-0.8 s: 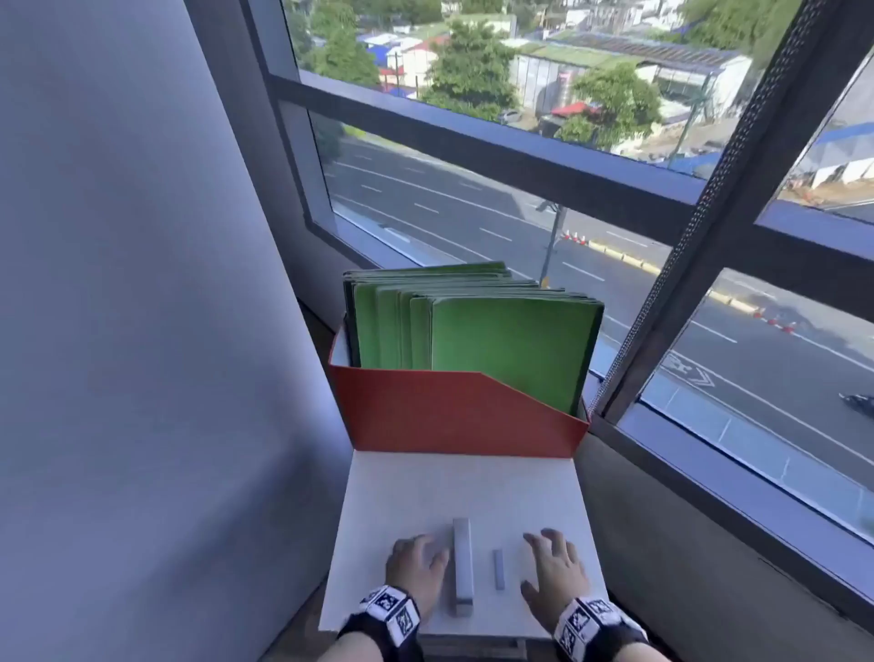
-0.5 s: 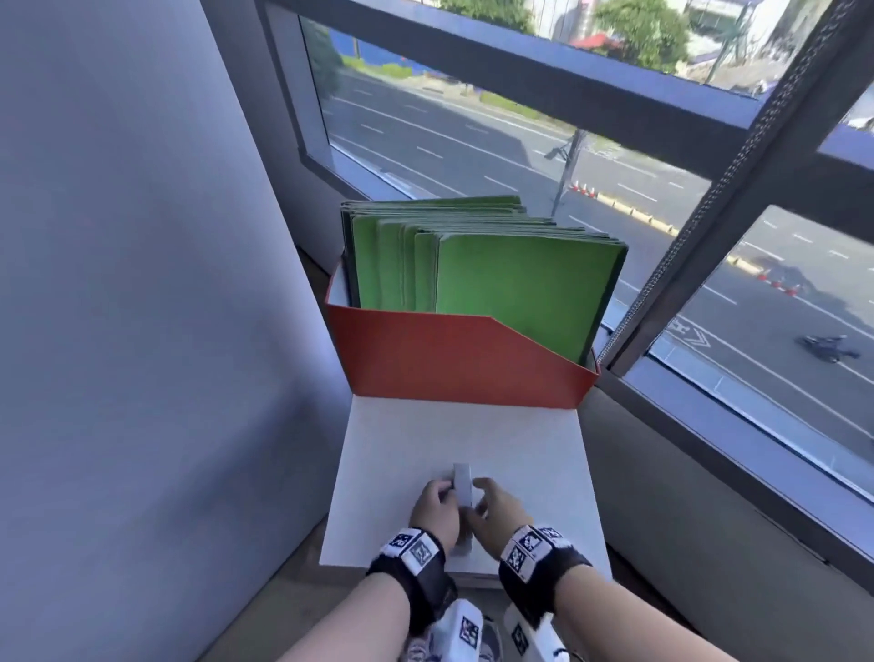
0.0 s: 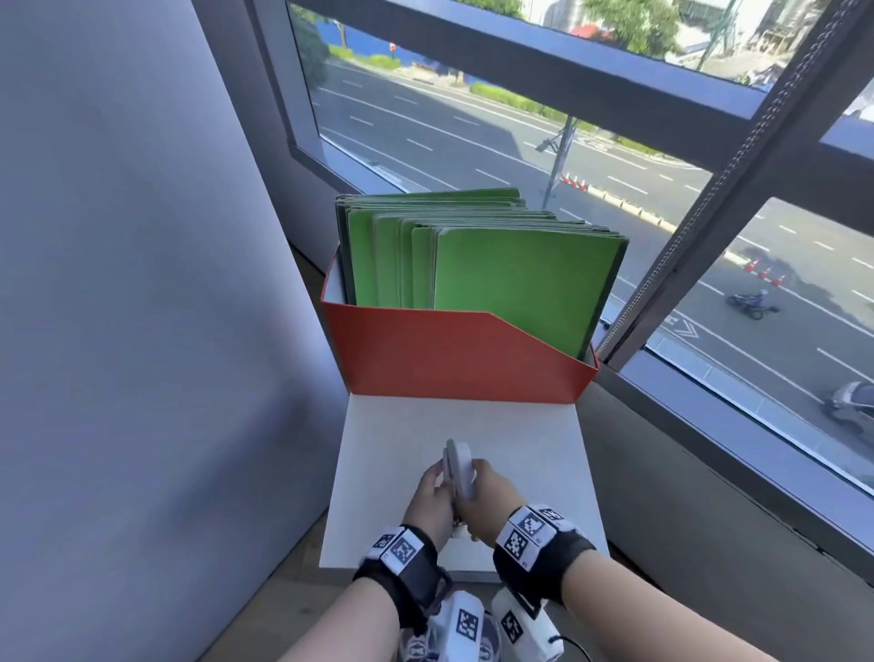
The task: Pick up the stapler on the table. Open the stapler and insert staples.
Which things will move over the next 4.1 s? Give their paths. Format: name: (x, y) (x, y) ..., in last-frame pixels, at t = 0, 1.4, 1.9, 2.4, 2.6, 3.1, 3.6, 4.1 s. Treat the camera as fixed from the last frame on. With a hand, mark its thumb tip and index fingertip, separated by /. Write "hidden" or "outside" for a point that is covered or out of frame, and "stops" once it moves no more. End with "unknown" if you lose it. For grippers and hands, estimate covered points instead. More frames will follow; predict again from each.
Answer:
light grey stapler: (459, 475) (454, 458) (451, 427) (459, 439) (457, 436) (453, 452) stops
strip of staples: (498, 510) (498, 510) (498, 510) (498, 510) (498, 510) (500, 482) (467, 451) hidden
left hand: (451, 474)/(458, 460) (444, 463)/(462, 445) (439, 448)/(459, 439) (441, 476)/(463, 455) (448, 473)/(461, 446) (452, 478)/(457, 457) (455, 477)/(462, 456) (458, 480)/(459, 456)
right hand: (452, 489)/(469, 472) (462, 418)/(479, 443) (454, 362)/(474, 368) (470, 357)/(483, 395) (485, 463)/(499, 460) (494, 489)/(502, 477) (465, 459)/(468, 449) (461, 464)/(460, 454)

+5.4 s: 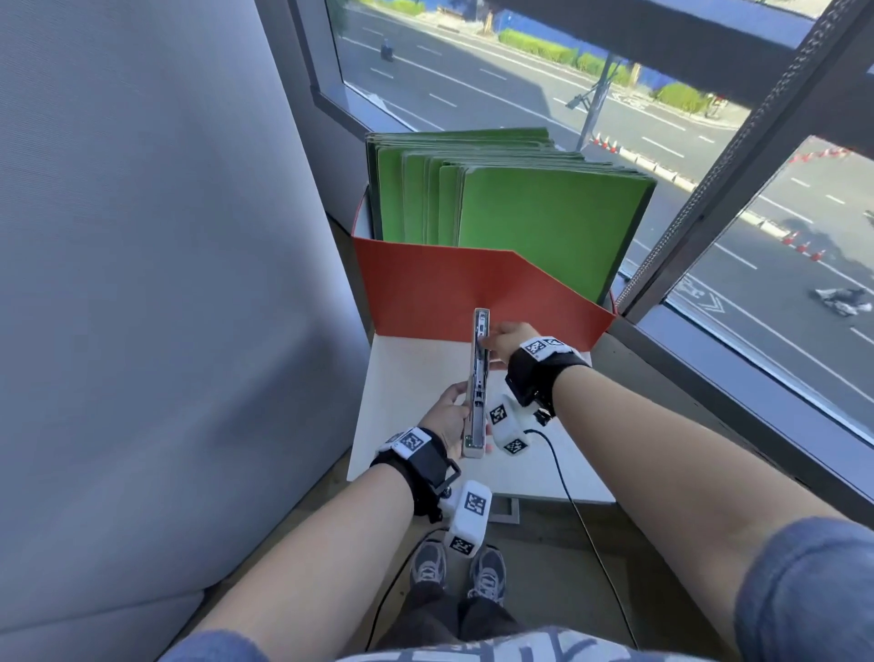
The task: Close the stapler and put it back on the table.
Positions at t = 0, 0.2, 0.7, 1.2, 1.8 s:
light grey stapler: (477, 384) (482, 382) (480, 409) stops
left hand: (471, 412)/(480, 388) (473, 416)/(482, 390) (473, 397)/(483, 391) (491, 378)/(487, 390) (488, 394)/(479, 392)
right hand: (478, 344)/(484, 335) (487, 346)/(490, 333) (489, 384)/(495, 374) (488, 407)/(486, 398) (476, 426)/(482, 413)

